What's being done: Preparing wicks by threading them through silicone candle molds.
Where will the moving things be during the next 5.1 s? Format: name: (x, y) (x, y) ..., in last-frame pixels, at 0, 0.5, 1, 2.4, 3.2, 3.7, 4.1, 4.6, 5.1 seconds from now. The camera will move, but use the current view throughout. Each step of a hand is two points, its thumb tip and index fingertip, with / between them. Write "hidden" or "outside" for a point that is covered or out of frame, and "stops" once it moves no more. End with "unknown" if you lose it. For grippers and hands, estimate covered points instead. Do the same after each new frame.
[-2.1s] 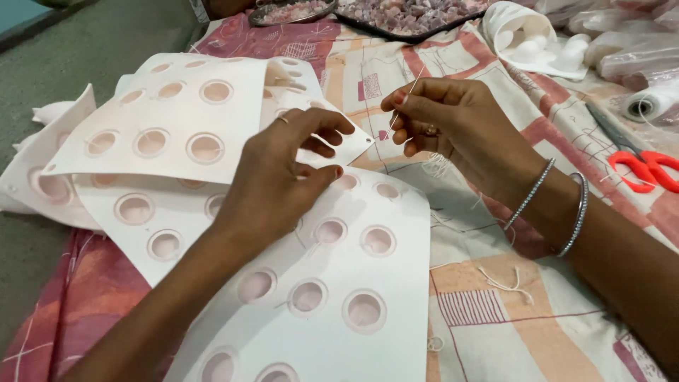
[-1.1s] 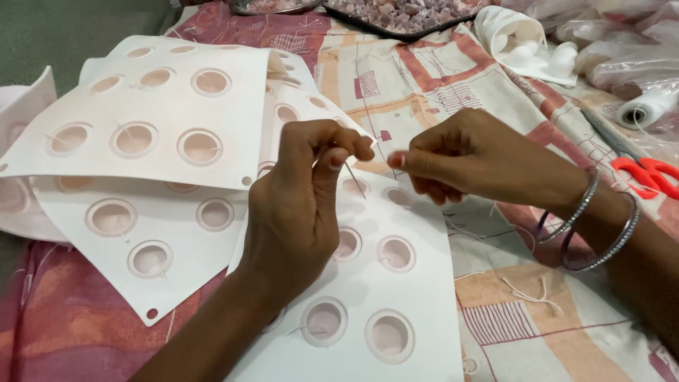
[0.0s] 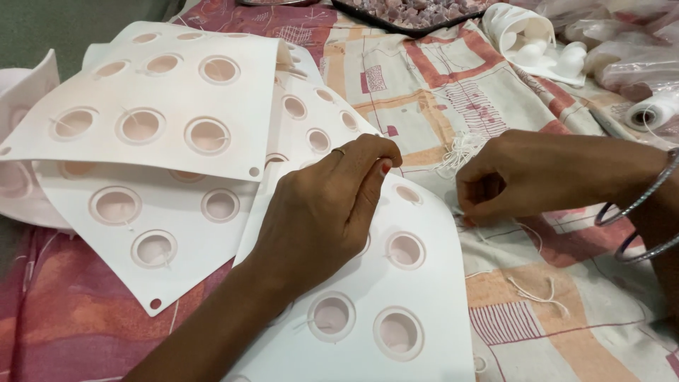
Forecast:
long metal needle: (382, 151) (380, 196) (377, 199) (383, 191) hidden hidden (362, 214) (362, 226) (363, 233)
single white wick: (469, 227) (409, 221) (406, 225) (413, 207) (397, 204) (398, 217) (404, 217) (393, 236) (403, 219)
left hand: (383, 167)/(387, 157) (396, 209)/(397, 193) (392, 227)/(388, 218) (388, 215)/(384, 212) (364, 178)/(368, 205) (348, 209)/(360, 201) (358, 232)/(363, 215) (363, 243)/(358, 228) (363, 245)/(355, 229)
right hand: (471, 222)/(486, 219) (420, 230)/(412, 223) (420, 230)/(416, 225) (430, 186)/(421, 174) (406, 208)/(394, 195) (411, 214)/(410, 220) (422, 224)/(431, 221) (411, 239)/(403, 239) (417, 229)/(417, 225)

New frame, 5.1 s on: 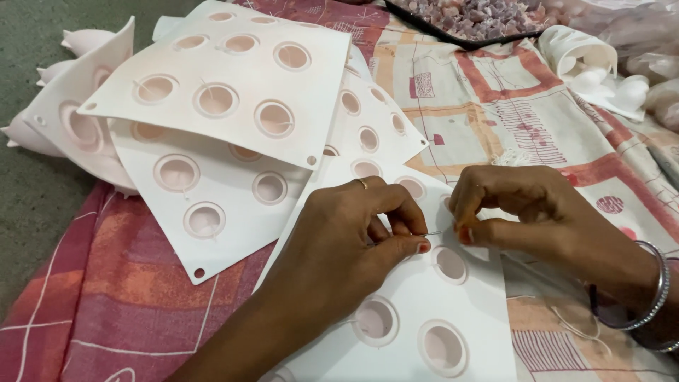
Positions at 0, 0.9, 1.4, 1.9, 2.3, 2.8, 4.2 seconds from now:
single white wick: (456, 228) (448, 255) (452, 258) (452, 258) (452, 258) (449, 257) (449, 221)
right hand: (470, 240)/(470, 236) (457, 240)/(443, 237) (455, 244)/(445, 237) (454, 246)/(445, 238) (456, 246)/(445, 238) (455, 249)/(443, 241) (451, 243)/(439, 233)

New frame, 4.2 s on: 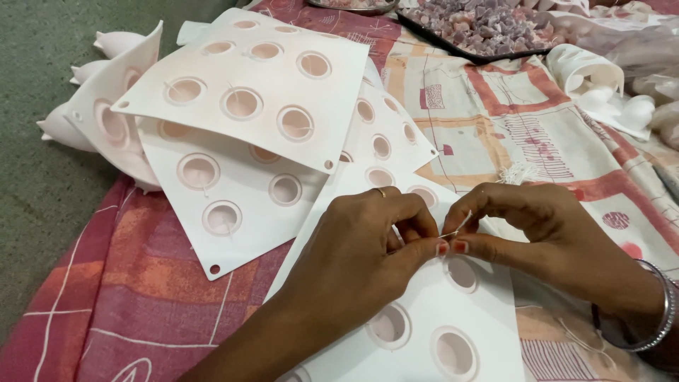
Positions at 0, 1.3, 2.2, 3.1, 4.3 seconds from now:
long metal needle: (442, 236) (440, 232) (495, 183) (502, 118) (495, 165)
white silicone candle mold: (410, 299) (410, 299) (410, 299) (360, 262) (371, 131)
single white wick: (460, 226) (455, 229) (509, 195) hidden hidden
left hand: (442, 251)/(428, 241) (438, 244)/(430, 237) (375, 194)/(365, 176) (114, 65)/(151, 84) (325, 143)/(356, 137)
right hand: (462, 247)/(450, 238) (462, 265)/(449, 199) (516, 190)/(517, 187) (549, 151)/(537, 159) (510, 158)/(479, 164)

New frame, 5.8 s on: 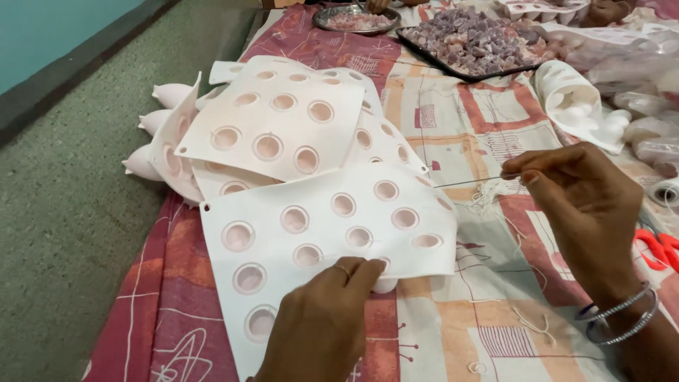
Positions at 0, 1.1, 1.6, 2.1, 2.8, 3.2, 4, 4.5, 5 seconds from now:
long metal needle: (475, 180) (445, 299) hidden hidden (403, 281) (375, 254) hidden hidden hidden
white silicone candle mold: (324, 239) (340, 249) (339, 252) (338, 251) (338, 254) (342, 262) (336, 268) (337, 269) (344, 283)
left hand: (357, 293)/(373, 263) (345, 251)/(358, 237) (349, 249)/(358, 238) (345, 249)/(355, 239) (358, 250)/(371, 247) (361, 252)/(372, 249) (391, 266)/(386, 255) (404, 270)/(398, 260) (428, 309)/(427, 287)
right hand: (529, 176)/(532, 167) (559, 342)/(532, 326) unknown

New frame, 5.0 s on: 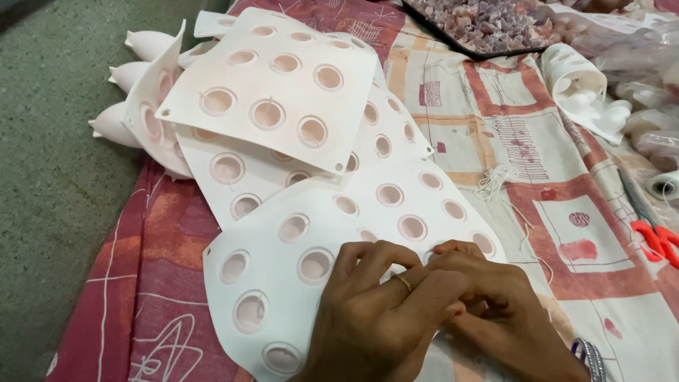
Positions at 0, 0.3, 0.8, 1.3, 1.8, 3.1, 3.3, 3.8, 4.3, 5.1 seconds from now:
long metal needle: hidden hidden (413, 292) (410, 279) (422, 282) (504, 256) (508, 255) (498, 262) stops
white silicone candle mold: (345, 265) (337, 265) (339, 269) (341, 266) (339, 275) (356, 280) (332, 267) (321, 290) stops
left hand: (452, 305)/(456, 282) (448, 315)/(436, 256) (427, 324)/(405, 270) (406, 306)/(399, 252) (409, 319)/(400, 258) (286, 334)/(231, 269) (221, 315)/(230, 249) (310, 339)/(318, 315) (364, 343)/(361, 331) (357, 319)/(338, 318)
right hand: (438, 310)/(432, 286) (428, 316)/(421, 278) (429, 296)/(427, 280) (437, 280)/(430, 266) (458, 279)/(451, 258) (544, 233)/(536, 233) (546, 233)/(536, 231) (525, 241)/(515, 237) (521, 248)/(512, 242) (514, 250)/(508, 246)

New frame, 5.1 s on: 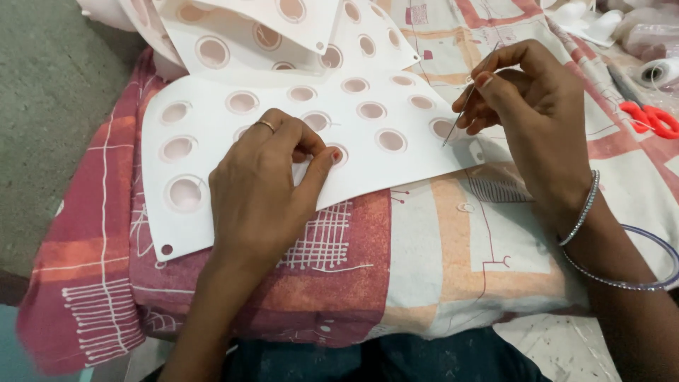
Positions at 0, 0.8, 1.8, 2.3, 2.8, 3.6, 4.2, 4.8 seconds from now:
long metal needle: (469, 98) (456, 80) (397, 54) (402, 64) (415, 97) (438, 156) (447, 146) (439, 143)
bundle of white wicks: (474, 61) (474, 61) (474, 61) (485, 67) (517, 166) (484, 158) (483, 147) (505, 150)
left hand: (333, 152)/(316, 156) (412, 88)/(455, 60) (398, 30)/(416, 40) (404, 43)/(421, 51) (430, 66)/(445, 54) (460, 148)/(456, 146) (462, 154)/(456, 146) (455, 136)/(450, 137)
right hand: (486, 76)/(480, 76) (495, 57)/(489, 68) (531, 83)/(541, 38) (511, 58)/(508, 53) (544, 160)/(531, 161) (503, 168)/(489, 159) (498, 169)/(490, 143) (532, 150)/(523, 127)

